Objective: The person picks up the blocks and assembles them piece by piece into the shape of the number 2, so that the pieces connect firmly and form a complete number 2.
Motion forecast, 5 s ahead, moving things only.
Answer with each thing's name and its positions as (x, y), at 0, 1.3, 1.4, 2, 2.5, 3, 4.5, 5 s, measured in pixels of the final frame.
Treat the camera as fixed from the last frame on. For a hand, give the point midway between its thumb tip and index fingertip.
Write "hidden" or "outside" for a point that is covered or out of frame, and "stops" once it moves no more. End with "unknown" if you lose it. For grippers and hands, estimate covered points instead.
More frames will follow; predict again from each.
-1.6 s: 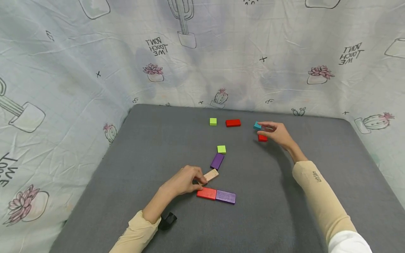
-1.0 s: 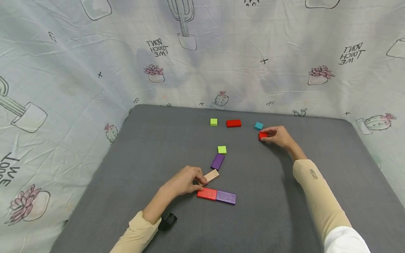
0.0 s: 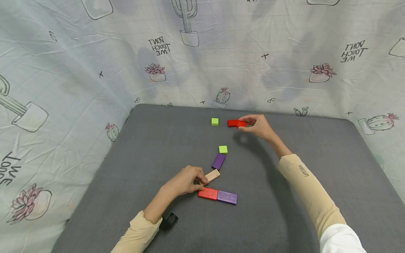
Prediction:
small red square block: (242, 124) (225, 136) (224, 137) (220, 141) stops
right hand: (238, 125) (222, 138) (221, 138) (218, 142) (219, 142) (222, 138) (260, 125) (260, 123)

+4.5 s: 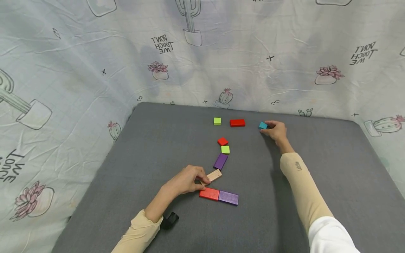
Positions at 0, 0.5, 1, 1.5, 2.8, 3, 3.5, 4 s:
small teal block: (263, 126) (263, 124) (255, 117) (243, 114) (216, 129) (215, 131) (214, 135) (214, 137)
right hand: (263, 127) (263, 124) (254, 118) (243, 115) (214, 131) (214, 132) (214, 137) (212, 139)

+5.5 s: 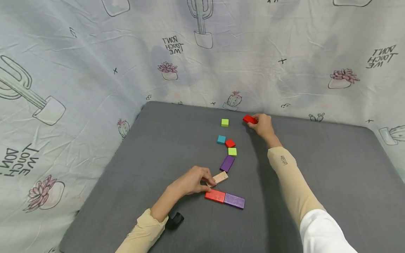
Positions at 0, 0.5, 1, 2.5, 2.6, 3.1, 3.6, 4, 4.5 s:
long red block: (250, 120) (244, 115) (228, 116) (208, 133) (208, 134) (208, 139) stops
right hand: (250, 121) (243, 115) (227, 116) (206, 135) (206, 136) (206, 140) (206, 142) (207, 141) (221, 119)

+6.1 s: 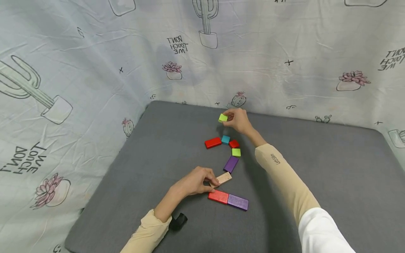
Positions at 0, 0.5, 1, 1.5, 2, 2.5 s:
small lime green block: (223, 118) (211, 119) (205, 128) (200, 138) (199, 146) (200, 150)
right hand: (221, 119) (209, 120) (203, 129) (198, 139) (197, 147) (197, 151)

